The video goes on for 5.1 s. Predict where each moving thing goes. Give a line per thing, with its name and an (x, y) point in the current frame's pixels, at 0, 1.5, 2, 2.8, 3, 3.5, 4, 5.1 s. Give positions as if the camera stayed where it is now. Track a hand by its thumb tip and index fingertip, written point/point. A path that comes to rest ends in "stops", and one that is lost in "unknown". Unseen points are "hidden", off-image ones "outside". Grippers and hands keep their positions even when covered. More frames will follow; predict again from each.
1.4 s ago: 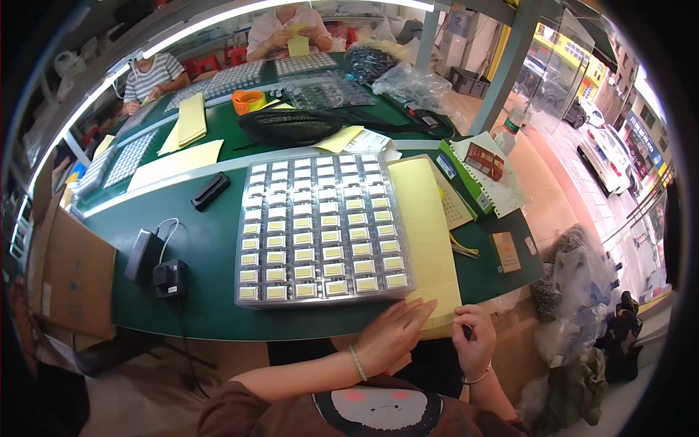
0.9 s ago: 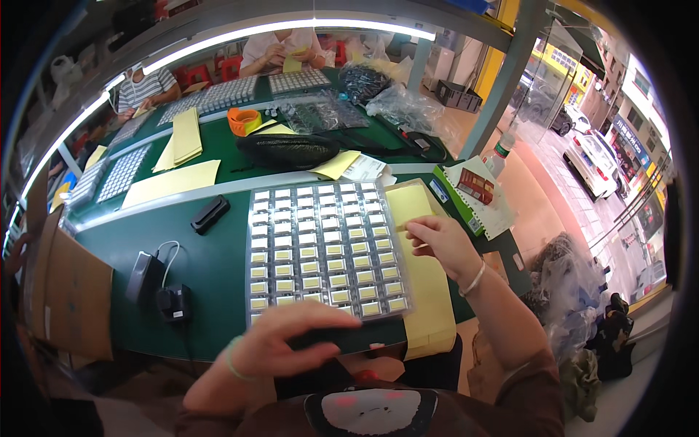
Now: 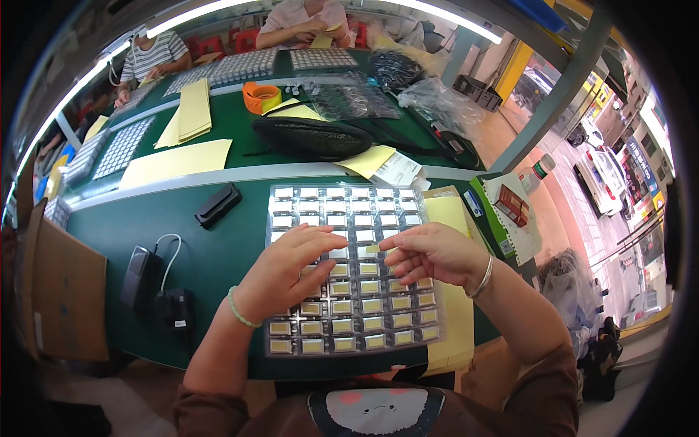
long yellow sticker backing sheet: (451, 293) (451, 293) (451, 293) (451, 293) (451, 293) (443, 274) (443, 278) (449, 284)
left hand: (329, 269)/(343, 244) (343, 284)/(364, 250) (348, 285)/(363, 250) (326, 291)/(349, 239) (377, 423)/(414, 389) (400, 382)/(426, 364) (403, 382)/(427, 365) (314, 274)/(328, 243)
right hand: (394, 238)/(381, 248) (390, 240)/(376, 254) (392, 253)/(381, 239) (464, 275)/(461, 254) (463, 339)/(465, 326) (449, 362)/(446, 352) (449, 366)/(452, 361) (369, 245)/(353, 250)

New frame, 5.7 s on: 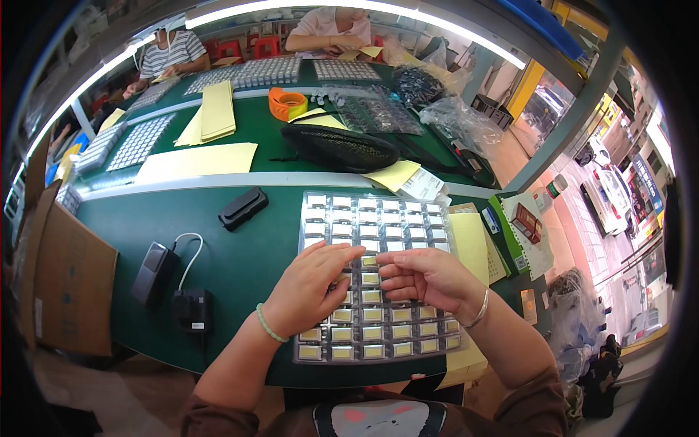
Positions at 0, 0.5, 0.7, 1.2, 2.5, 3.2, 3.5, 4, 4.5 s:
long yellow sticker backing sheet: (472, 299) (472, 299) (472, 299) (472, 299) (460, 290) (472, 283) stops
small yellow sticker: hidden hidden hidden hidden hidden (491, 309) (357, 254) (344, 258) (345, 259)
left hand: (343, 281)/(360, 252) (344, 283)/(366, 262) (345, 283)/(365, 260) (342, 278)/(363, 257) (417, 390)/(453, 369) (426, 403)/(451, 394) (314, 263)/(324, 230) (316, 267)/(329, 244) (316, 269)/(331, 247)
right hand: (396, 256)/(379, 261) (391, 257)/(375, 261) (387, 265)/(377, 258) (425, 268)/(411, 244) (462, 374)/(463, 363) (504, 315)/(494, 310) (389, 254)/(368, 256) (372, 250)/(355, 258) (371, 249)/(352, 258)

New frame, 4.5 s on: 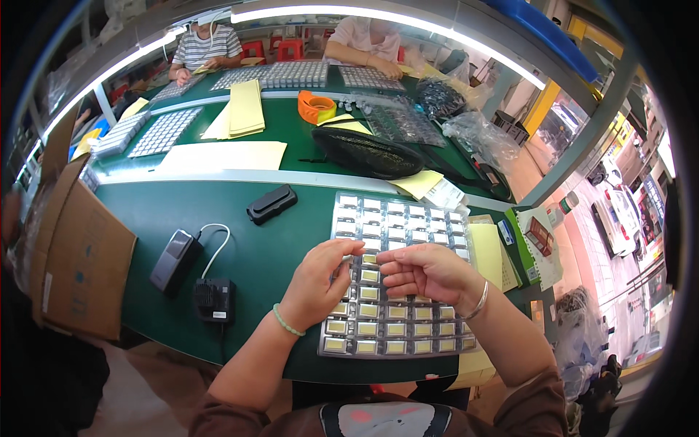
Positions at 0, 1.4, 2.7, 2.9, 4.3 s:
long yellow sticker backing sheet: (487, 279) (487, 279) (469, 294) (471, 295) (488, 290)
left hand: (344, 266)/(360, 246) (346, 270)/(363, 259) (432, 393)/(454, 380) (432, 393)/(453, 380) (335, 277)/(332, 239)
right hand: (396, 251)/(377, 259) (389, 282)/(376, 258) (477, 378)/(476, 369) (476, 379)/(480, 372) (372, 252)/(355, 253)

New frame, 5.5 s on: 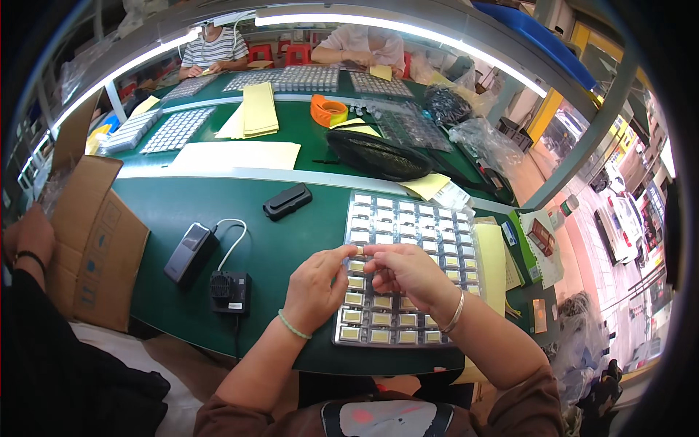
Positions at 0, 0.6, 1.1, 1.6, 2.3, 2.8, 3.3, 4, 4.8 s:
long yellow sticker backing sheet: (491, 286) (491, 286) (491, 286) (491, 286) (491, 286) (478, 294) (473, 296) (495, 308) (495, 308)
left hand: (343, 267)/(353, 248) (343, 267)/(352, 248) (345, 267)/(352, 246) (345, 267)/(352, 247) (324, 258)/(327, 228) (440, 407)/(471, 391) (441, 393)/(468, 374) (438, 297)/(464, 267) (438, 273)/(460, 246)
right hand: (375, 255)/(362, 251) (375, 259)/(364, 245) (372, 261)/(362, 252) (380, 261)/(366, 249) (430, 259)/(420, 236) (484, 370)/(489, 357) (485, 374)/(490, 367) (482, 247)/(468, 247) (472, 247)/(460, 252)

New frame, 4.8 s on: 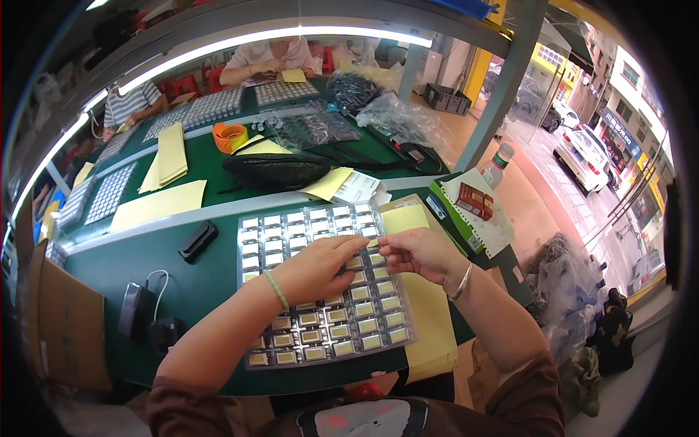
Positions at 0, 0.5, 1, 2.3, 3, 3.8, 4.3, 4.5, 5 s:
left hand: (351, 275)/(368, 241) (345, 266)/(368, 245) (345, 261)/(365, 243) (340, 267)/(373, 251) stops
right hand: (387, 237)/(378, 245) (383, 237)/(376, 247) (393, 249)/(383, 232) (375, 243)/(379, 242) stops

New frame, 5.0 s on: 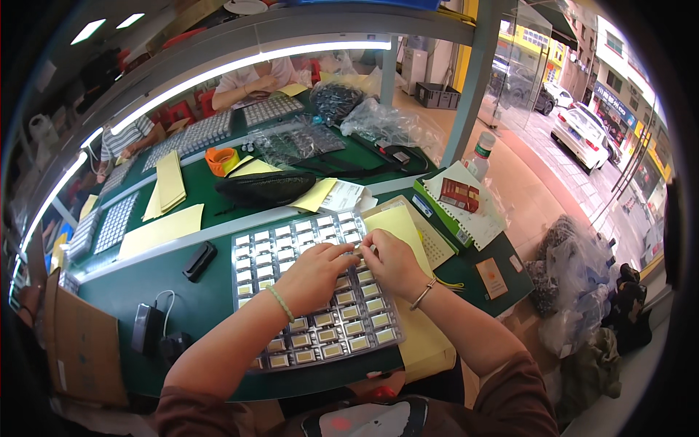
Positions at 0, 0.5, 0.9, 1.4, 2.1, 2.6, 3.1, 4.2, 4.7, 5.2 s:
left hand: (332, 275)/(357, 259) (323, 263)/(349, 232) (323, 264)/(346, 223) (323, 264)/(345, 222) (326, 265)/(346, 223) (327, 266)/(355, 238) (331, 267)/(353, 245) (331, 263)/(349, 244) (356, 249)/(347, 238) (349, 250)/(349, 238)
right hand: (362, 248)/(366, 244) (368, 236)/(369, 241) (369, 246)/(374, 245) (362, 243)/(362, 246) (360, 244)/(361, 247) (363, 246)/(365, 249) (370, 252)/(367, 245) (456, 339)/(455, 327) stops

